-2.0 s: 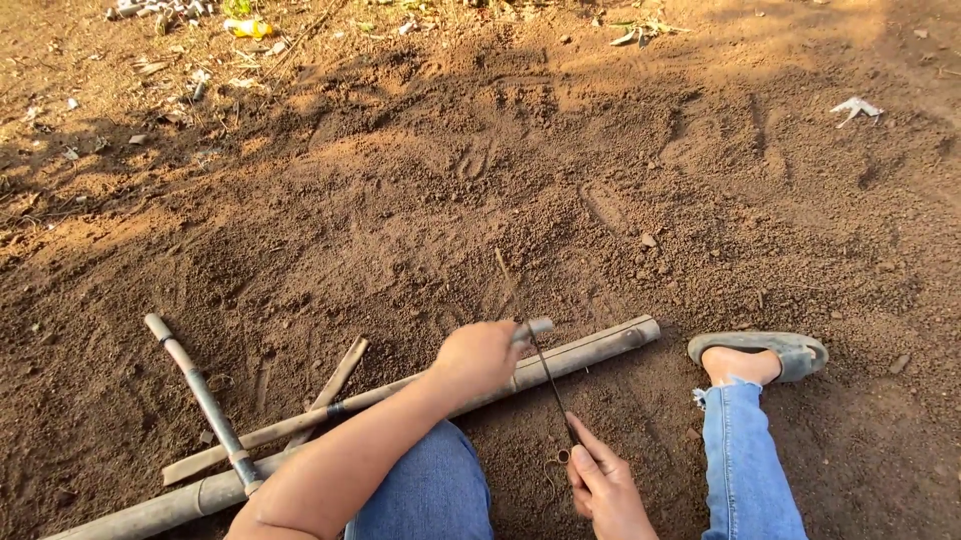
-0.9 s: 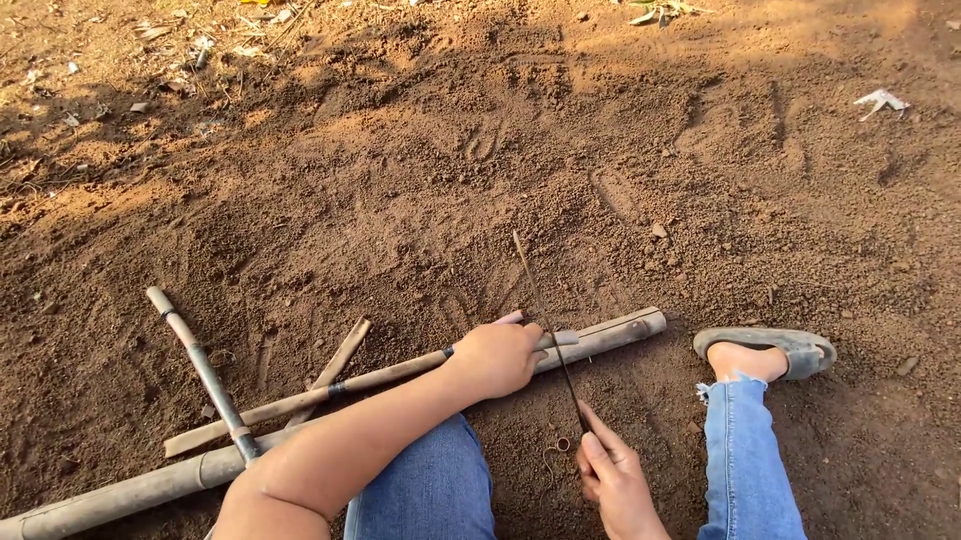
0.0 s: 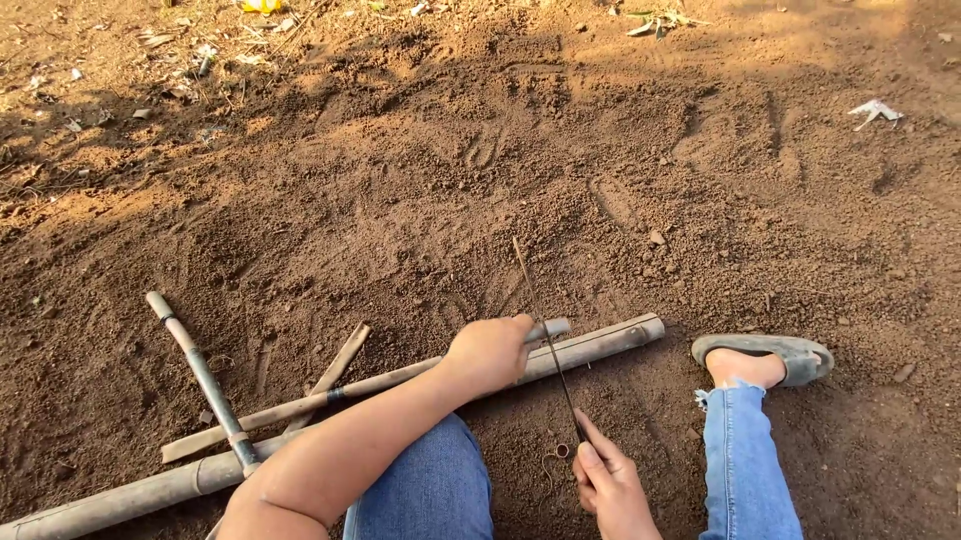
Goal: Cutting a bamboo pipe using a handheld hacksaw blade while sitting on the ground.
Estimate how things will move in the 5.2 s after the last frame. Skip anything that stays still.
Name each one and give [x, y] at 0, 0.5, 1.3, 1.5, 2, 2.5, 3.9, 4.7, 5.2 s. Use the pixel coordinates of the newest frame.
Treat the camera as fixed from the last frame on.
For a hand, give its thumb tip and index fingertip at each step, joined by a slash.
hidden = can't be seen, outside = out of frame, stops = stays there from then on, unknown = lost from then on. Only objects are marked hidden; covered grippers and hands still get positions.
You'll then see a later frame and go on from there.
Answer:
hacksaw blade: [553, 349] [549, 354] [551, 356] [557, 352] [553, 356] [551, 360] [554, 371] [556, 372] [547, 373]
short gray pipe piece: [536, 332] [537, 343] [538, 342] [553, 361] [544, 351] [537, 343] [535, 334] [537, 339] [520, 329]
left hand: [528, 341]/[517, 338] [531, 357]/[518, 349] [536, 357]/[518, 355] [538, 373]/[532, 368] [542, 352]/[525, 359] [539, 343]/[519, 358] [531, 334]/[519, 351] [533, 341]/[518, 353] [522, 343]/[498, 344]
right hand: [581, 450]/[576, 413] [579, 455]/[575, 416] [581, 458]/[576, 419] [584, 451]/[579, 415] [582, 453]/[577, 419] [579, 456]/[574, 420] [590, 461]/[555, 456] [593, 458]/[561, 470] [586, 456]/[553, 466]

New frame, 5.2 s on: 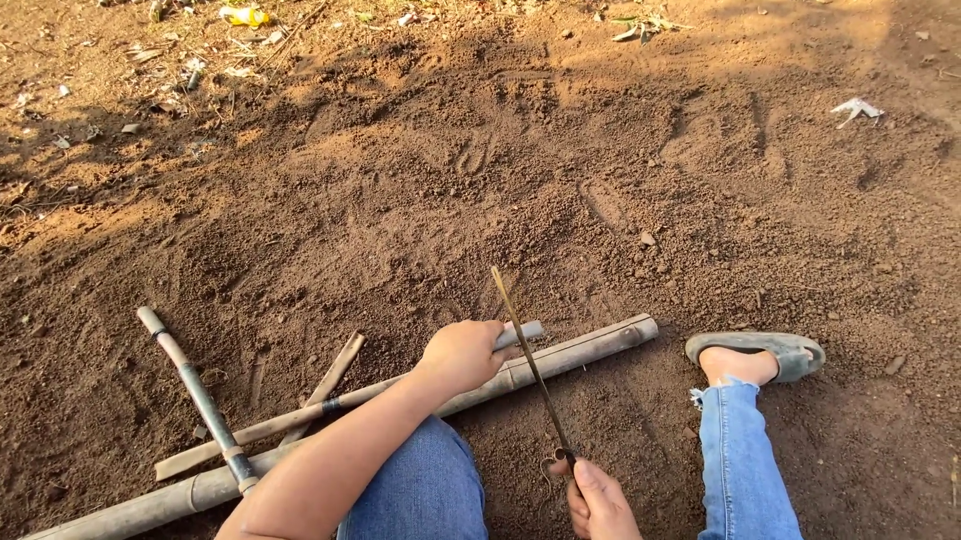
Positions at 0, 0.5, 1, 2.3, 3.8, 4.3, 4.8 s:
short gray pipe piece: [510, 336] [513, 338] [492, 320] [512, 345] [522, 364] [512, 354] [529, 368]
left hand: [512, 350]/[488, 352] [513, 350]/[494, 355] [494, 330]/[477, 340] [505, 357]/[490, 358] [520, 377]/[498, 379] [508, 367]/[496, 370] [527, 381]/[507, 374]

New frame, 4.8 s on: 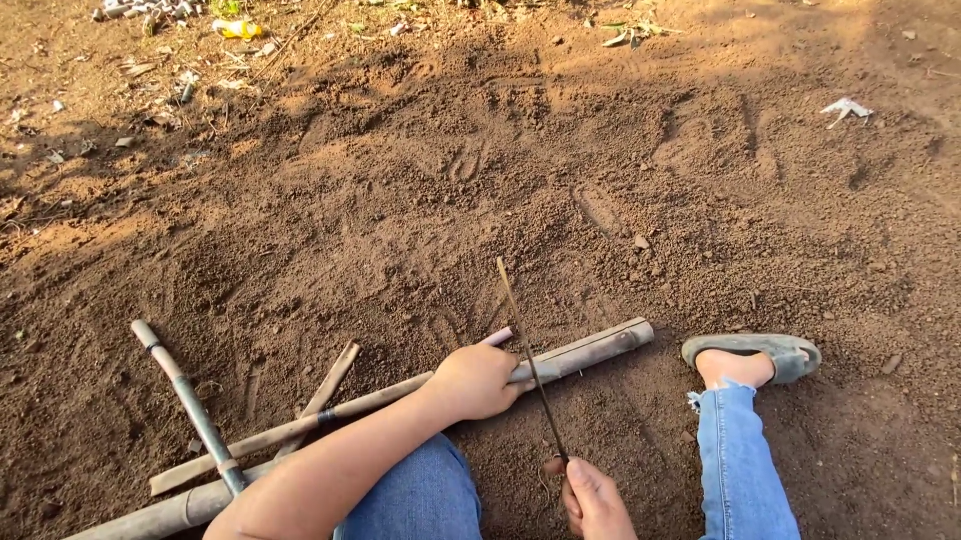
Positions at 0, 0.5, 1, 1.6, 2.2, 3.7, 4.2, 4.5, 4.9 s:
left hand: [524, 385]/[505, 379] [517, 369]/[496, 373] [518, 370]/[495, 373] [516, 370]/[493, 375] [517, 374]/[498, 377] [515, 373]/[502, 378] [516, 376]/[503, 375] [519, 374]/[505, 376] [511, 368]/[498, 367]

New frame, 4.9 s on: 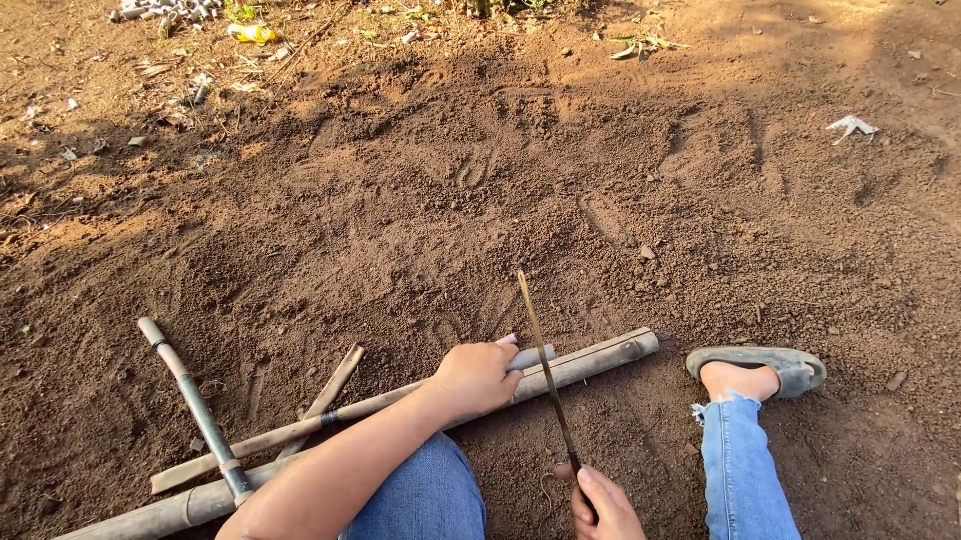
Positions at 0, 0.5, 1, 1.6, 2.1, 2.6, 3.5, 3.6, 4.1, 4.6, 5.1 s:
hacksaw blade: [553, 388] [548, 387] [547, 391] [544, 393] [541, 398] [540, 398] [548, 368] [544, 376] [542, 382] [543, 376] [536, 383]
left hand: [514, 372]/[501, 370] [515, 347]/[496, 342] [511, 350]/[495, 362] [514, 357]/[501, 360] [509, 367]/[501, 346] [510, 355]/[495, 364] [528, 364]/[507, 364] [521, 355]/[500, 363] [522, 366]/[501, 374] [524, 371]/[504, 375] [515, 372]/[504, 373]
right hand: [581, 473]/[551, 476] [583, 476]/[553, 477] [582, 480]/[551, 486] [579, 489]/[549, 488] [569, 496]/[542, 495] [572, 495]/[543, 494] [580, 454]/[551, 453] [578, 464]/[547, 464] [576, 472]/[566, 435] [577, 468]/[565, 431] [570, 472]/[558, 440]

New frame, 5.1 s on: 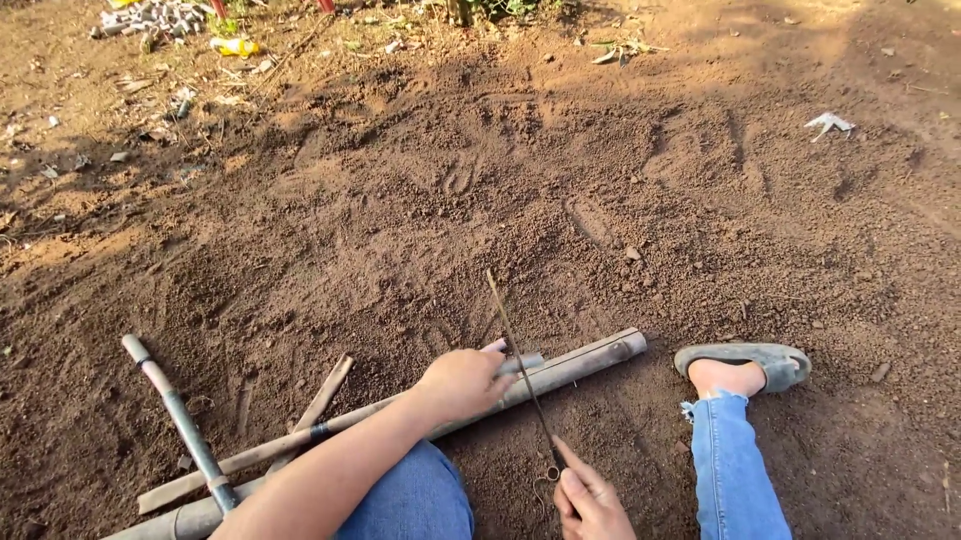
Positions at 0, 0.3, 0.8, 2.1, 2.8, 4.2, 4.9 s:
short gray pipe piece: [510, 366] [511, 359] [525, 373] [525, 383] [529, 382] [513, 365] [518, 371]
left hand: [508, 375]/[497, 376] [511, 369]/[493, 369] [522, 383]/[505, 377] [522, 397]/[501, 389] [529, 394]/[505, 389] [506, 377]/[493, 371] [513, 382]/[493, 382]
right hand: [566, 474]/[553, 441] [567, 471]/[555, 439] [571, 463]/[559, 431] [572, 463]/[558, 432] [573, 466]/[558, 434] [562, 477]/[546, 446] [563, 480]/[539, 458]

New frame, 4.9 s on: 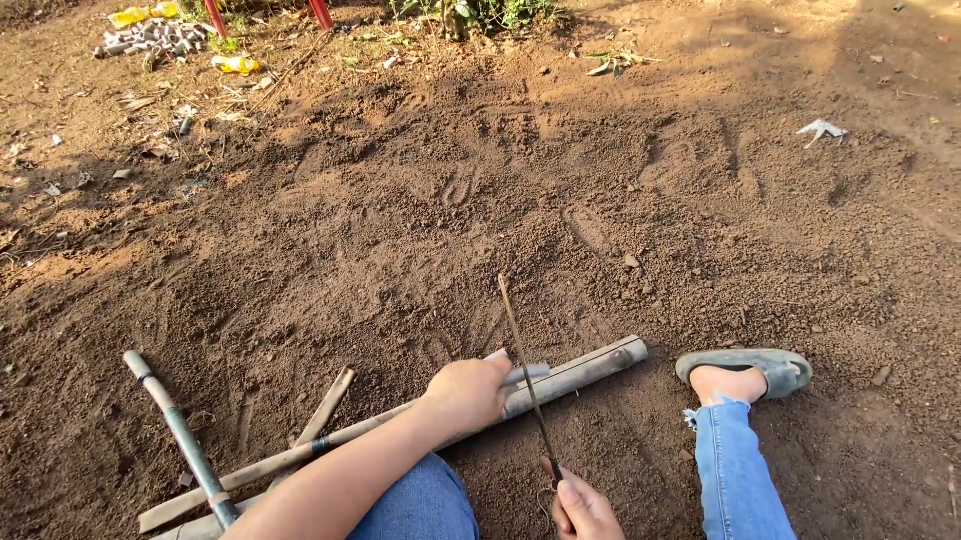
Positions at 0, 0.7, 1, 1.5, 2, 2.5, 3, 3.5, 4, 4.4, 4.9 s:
short gray pipe piece: [517, 375] [510, 375] [504, 369] [517, 386] [516, 396] [518, 375] [526, 401] [523, 380] [512, 369] [508, 367] [522, 393]
left hand: [511, 386]/[492, 386] [499, 392]/[492, 388] [498, 386]/[491, 378] [512, 401]/[498, 396] [506, 411]/[508, 399] [505, 387]/[494, 388] [513, 413]/[498, 404] [514, 394]/[497, 394] [506, 380]/[489, 382] [496, 380]/[486, 382] [505, 402]/[494, 400]
right hand: [563, 484]/[539, 462] [559, 477]/[533, 460] [558, 481]/[532, 463] [558, 468]/[537, 453] [558, 481]/[534, 462] [564, 474]/[542, 455] [563, 475]/[541, 455] [564, 484]/[553, 446] [561, 486]/[549, 450] [560, 489]/[546, 453] [563, 480]/[551, 446]

